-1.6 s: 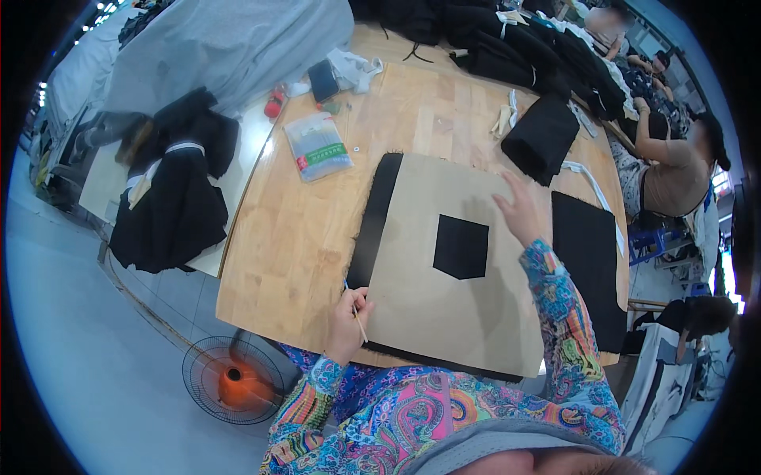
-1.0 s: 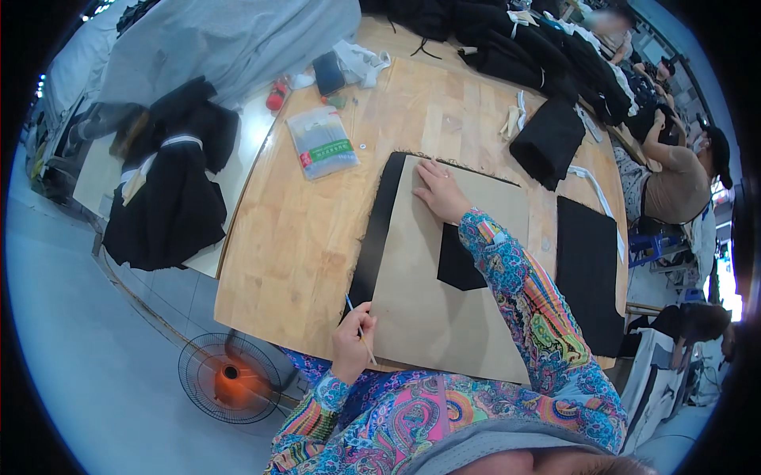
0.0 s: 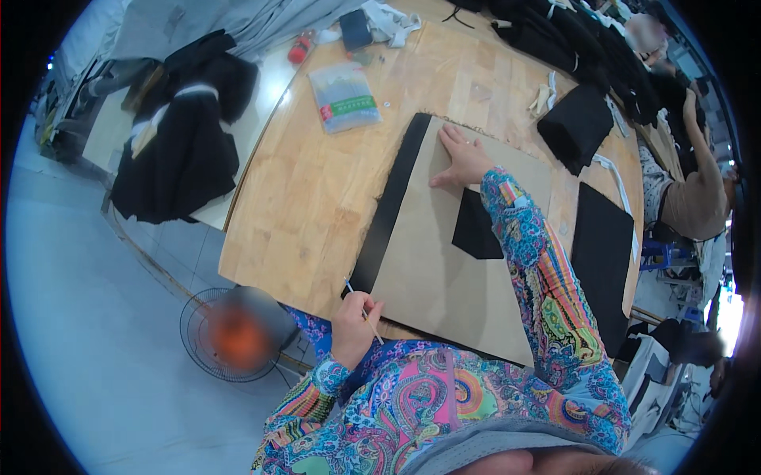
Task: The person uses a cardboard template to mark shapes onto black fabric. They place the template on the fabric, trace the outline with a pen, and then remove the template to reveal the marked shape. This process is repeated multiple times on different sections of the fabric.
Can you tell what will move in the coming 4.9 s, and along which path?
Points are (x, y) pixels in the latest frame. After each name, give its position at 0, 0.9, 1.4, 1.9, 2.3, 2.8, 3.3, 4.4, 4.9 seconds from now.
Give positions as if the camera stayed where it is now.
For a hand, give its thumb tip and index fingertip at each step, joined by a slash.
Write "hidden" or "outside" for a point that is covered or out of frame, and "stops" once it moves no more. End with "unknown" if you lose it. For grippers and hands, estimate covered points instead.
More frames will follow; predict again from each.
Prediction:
thin marking pen: (364, 312) (355, 311) (354, 309) (355, 310) (352, 309) (365, 290) (414, 222) (478, 194) (485, 200)
left hand: (378, 303)/(368, 305) (370, 302)/(361, 305) (370, 301)/(360, 306) (369, 302)/(359, 305) (368, 300)/(358, 304) (383, 289)/(374, 281) (416, 232)/(414, 210) (496, 198)/(493, 192) (499, 203)/(493, 198)

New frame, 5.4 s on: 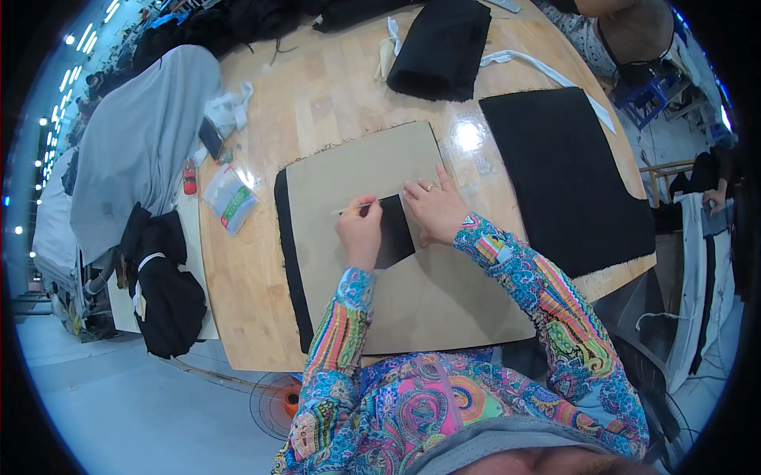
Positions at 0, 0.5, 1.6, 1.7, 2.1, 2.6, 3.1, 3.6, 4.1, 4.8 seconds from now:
cardboard template with pocket cutout: (402, 279) (395, 278) (395, 278) (396, 277) (395, 278) (396, 273) (404, 265) (406, 267) (402, 264) (407, 260)
thin marking pen: (357, 208) (323, 219) (325, 214) (323, 213) (329, 218) (301, 233) outside outside outside (274, 474)
left hand: (374, 201)/(371, 199) (333, 213)/(333, 211) (337, 209)/(335, 208) (335, 209)/(332, 208) (335, 212)/(333, 210) (314, 221)/(317, 217) outside outside outside outside

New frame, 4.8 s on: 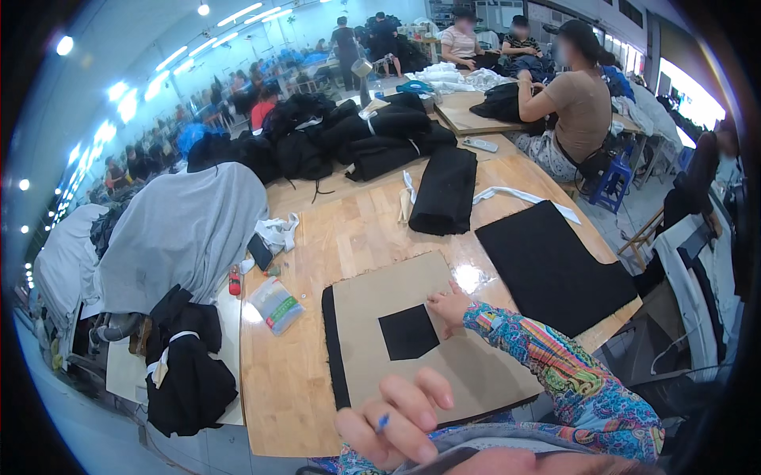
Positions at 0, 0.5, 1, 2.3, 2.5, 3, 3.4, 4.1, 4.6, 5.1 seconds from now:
thin marking pen: (383, 424) (383, 458) (354, 337) (359, 325) (363, 341) (370, 367) (389, 365) (388, 365) (369, 370) (362, 373)
left hand: (370, 473)/(375, 459) (357, 468)/(372, 467) (366, 328)/(370, 324) (370, 320)/(368, 320) (374, 337)/(372, 336) (382, 362)/(378, 361) (401, 362)/(399, 360) (400, 361)/(398, 360) (381, 363)/(377, 362) (379, 365)/(377, 363)

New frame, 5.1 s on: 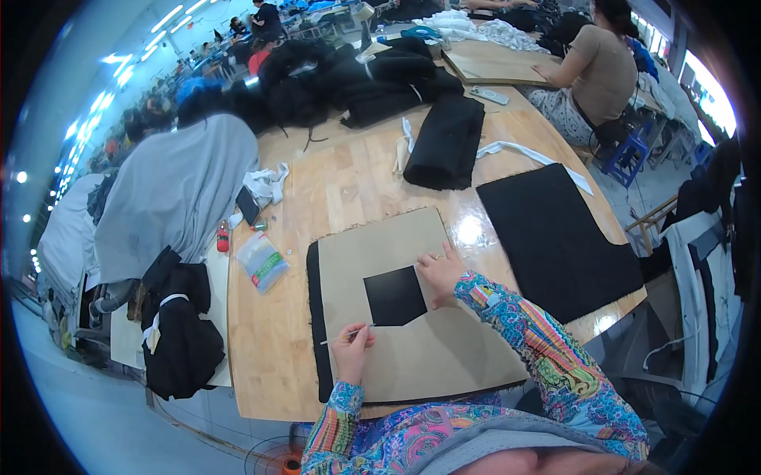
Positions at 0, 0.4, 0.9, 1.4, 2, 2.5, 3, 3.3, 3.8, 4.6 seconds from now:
thin marking pen: (347, 335) (350, 335) (350, 324) (384, 319) (405, 318) (395, 323) (385, 330) (382, 331) (386, 276) (403, 285)
left hand: (365, 328)/(364, 325) (364, 328)/(365, 324) (367, 319)/(368, 315) (395, 314)/(395, 312) (418, 314)/(416, 313) (407, 319)/(405, 317) (395, 325)/(392, 324) (393, 327)/(390, 325) (400, 273)/(400, 270) (413, 281)/(409, 279)

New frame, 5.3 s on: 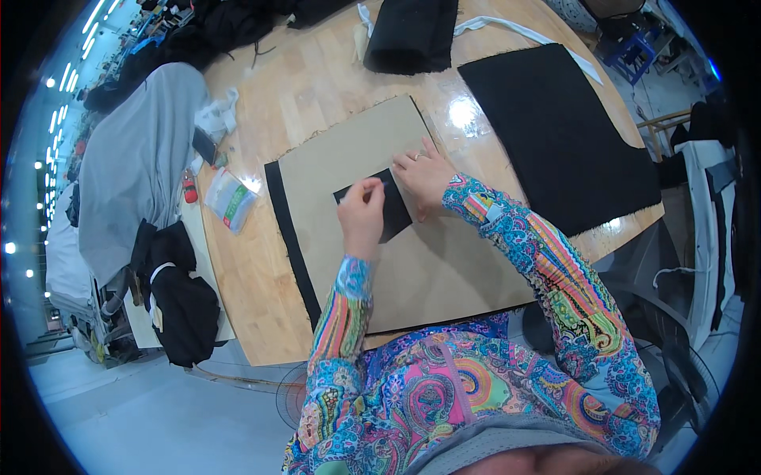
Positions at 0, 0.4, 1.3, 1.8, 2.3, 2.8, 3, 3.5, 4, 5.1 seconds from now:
cardboard template with pocket cutout: (397, 255) (397, 256) (405, 245) (418, 240) (311, 239) (231, 252) (237, 246) stops
thin marking pen: (366, 192) (368, 176) (308, 255) (295, 264) (194, 304) (207, 336) (304, 319) (352, 314) (327, 297) (350, 54)
black fabric panel: (394, 211) (394, 211) (394, 211) (394, 211) (394, 211) (394, 211) (394, 211) (380, 224) (378, 218) (490, 133)
left hand: (380, 187)/(379, 185) (379, 169)/(376, 168) (317, 246)/(309, 246) (312, 246)/(302, 248) (214, 294)/(208, 309) (210, 326)/(207, 330) (313, 323)/(303, 315) (364, 321)/(360, 317) (348, 306)/(339, 300) (374, 40)/(357, 44)
right hand: (424, 218)/(399, 168) (425, 218)/(401, 170) (431, 214)/(403, 161) (424, 186)/(441, 137) (448, 155)/(455, 113) (462, 312)/(452, 284) (482, 314)/(472, 290) (474, 313)/(474, 291) (472, 302)/(469, 287) (617, 48)/(610, 48)

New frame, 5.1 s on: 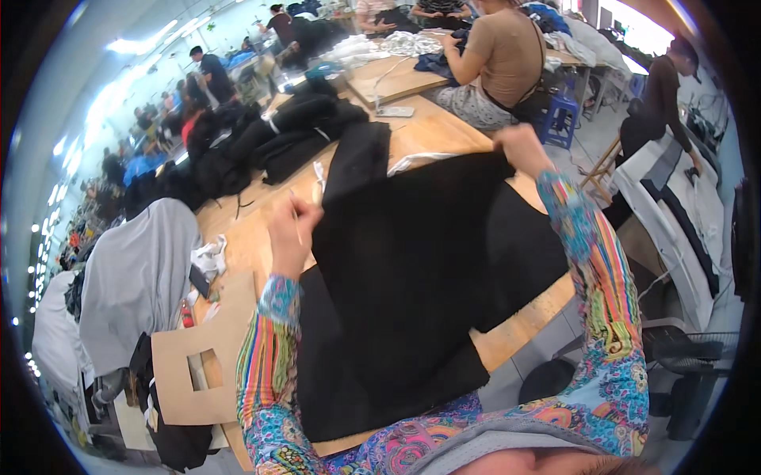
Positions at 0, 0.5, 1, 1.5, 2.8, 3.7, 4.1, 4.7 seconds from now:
thin marking pen: (296, 223) (401, 220) (474, 305) (442, 345) (451, 383) (326, 403) (239, 430) (292, 424)
black fabric panel: (410, 261) (456, 175) (479, 242) (487, 242) (474, 236) stops
black fabric panel: (357, 392) (357, 392) (357, 392) (357, 392) (326, 358) (324, 357) (320, 359) (354, 356)
left hand: (310, 211)/(300, 215) (420, 229)/(417, 231) (477, 318)/(480, 315) (453, 340)/(448, 334) (456, 391)/(454, 388) (340, 404)/(336, 404) (238, 418)/(239, 426) (295, 413)/(294, 420)
right hand: (502, 142)/(497, 145) (572, 139)/(565, 138) (586, 233)/(580, 234) (577, 238)/(575, 227) (353, 263)/(356, 261) (364, 358)/(348, 336) (355, 385)/(337, 360) (285, 307)/(280, 296)

